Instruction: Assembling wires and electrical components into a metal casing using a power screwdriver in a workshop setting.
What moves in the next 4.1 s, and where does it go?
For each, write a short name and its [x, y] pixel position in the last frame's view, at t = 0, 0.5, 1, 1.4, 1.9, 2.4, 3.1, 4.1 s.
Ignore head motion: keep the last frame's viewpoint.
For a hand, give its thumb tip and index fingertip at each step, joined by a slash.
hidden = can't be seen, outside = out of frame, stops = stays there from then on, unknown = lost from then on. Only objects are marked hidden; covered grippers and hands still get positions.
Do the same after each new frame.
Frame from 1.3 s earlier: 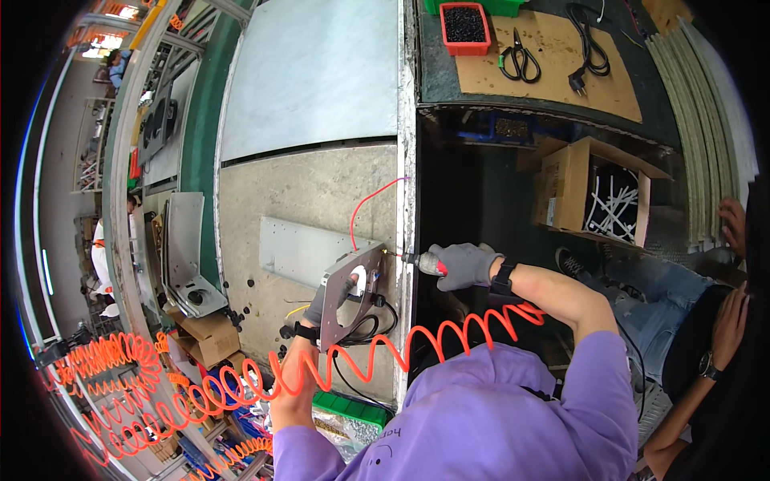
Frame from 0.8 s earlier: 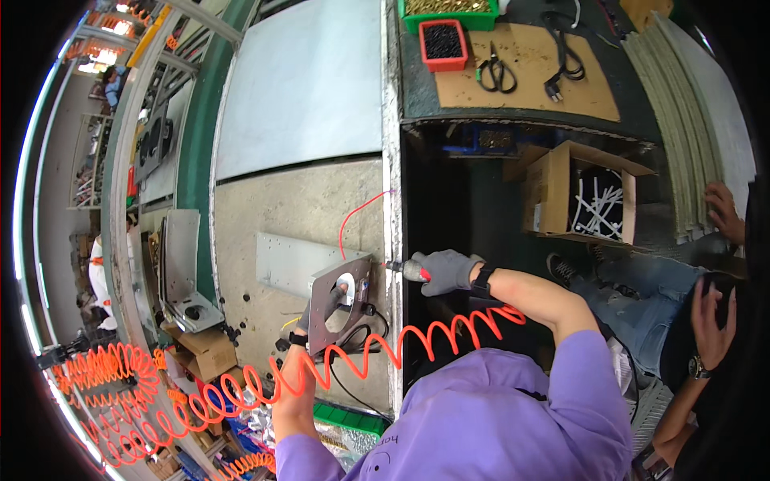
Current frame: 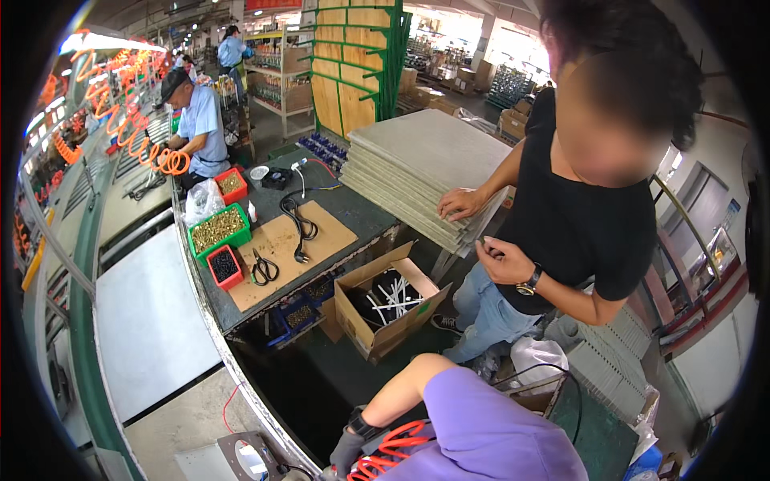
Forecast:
power screwdriver with orange coiled cord: [330, 474] hidden hidden hidden outside outside hidden hidden
left hand: outside outside outside outside outside [321, 374]/[324, 362] [286, 284]/[285, 282] [306, 248]/[303, 241]
right hand: [348, 467]/[351, 464] [324, 470]/[324, 466] [389, 408]/[384, 405] [374, 407]/[367, 405] [403, 370]/[399, 372] [437, 345]/[433, 349] [457, 340]/[455, 343] [470, 318]/[466, 321]

